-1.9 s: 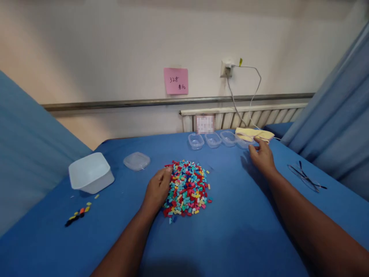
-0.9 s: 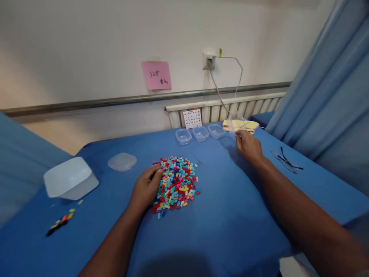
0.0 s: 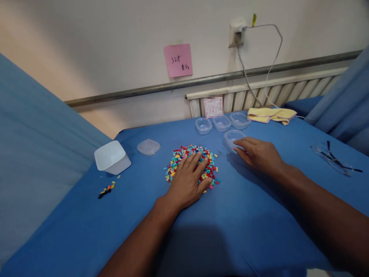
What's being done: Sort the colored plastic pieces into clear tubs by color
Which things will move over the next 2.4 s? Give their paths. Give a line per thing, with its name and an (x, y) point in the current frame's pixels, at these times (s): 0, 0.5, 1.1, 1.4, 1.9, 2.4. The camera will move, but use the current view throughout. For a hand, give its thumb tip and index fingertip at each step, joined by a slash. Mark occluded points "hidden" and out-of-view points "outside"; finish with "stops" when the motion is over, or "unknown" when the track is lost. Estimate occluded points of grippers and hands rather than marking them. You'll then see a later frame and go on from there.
left hand: (211, 179)/(208, 161) (193, 159)/(189, 150) (208, 178)/(209, 163) (217, 186)/(212, 163) (189, 162)/(185, 153) (171, 156)/(172, 151)
right hand: (235, 151)/(231, 145) (215, 174)/(206, 165) (220, 170)/(213, 170) (219, 184)/(217, 184) (218, 178)/(213, 179) (217, 214)/(219, 213)

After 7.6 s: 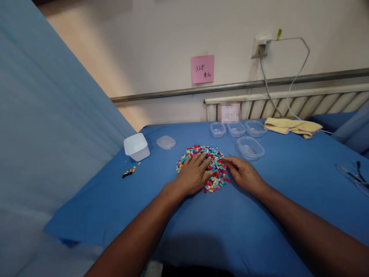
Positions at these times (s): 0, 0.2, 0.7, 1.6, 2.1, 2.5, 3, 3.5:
pile of colored plastic pieces: (206, 167) (207, 167) (207, 170) (199, 163) stops
left hand: (213, 172)/(211, 158) (216, 167)/(212, 154) (206, 163)/(199, 153) (207, 159)/(202, 183) (198, 155)/(200, 190) (202, 164)/(198, 201) (199, 162)/(198, 199) (201, 161)/(200, 198)
right hand: (228, 165)/(220, 161) (227, 166)/(220, 163) (224, 170)/(219, 164) (217, 163)/(226, 181) (220, 160)/(227, 187) (220, 161)/(230, 191) (223, 159)/(233, 190) (223, 158)/(233, 189)

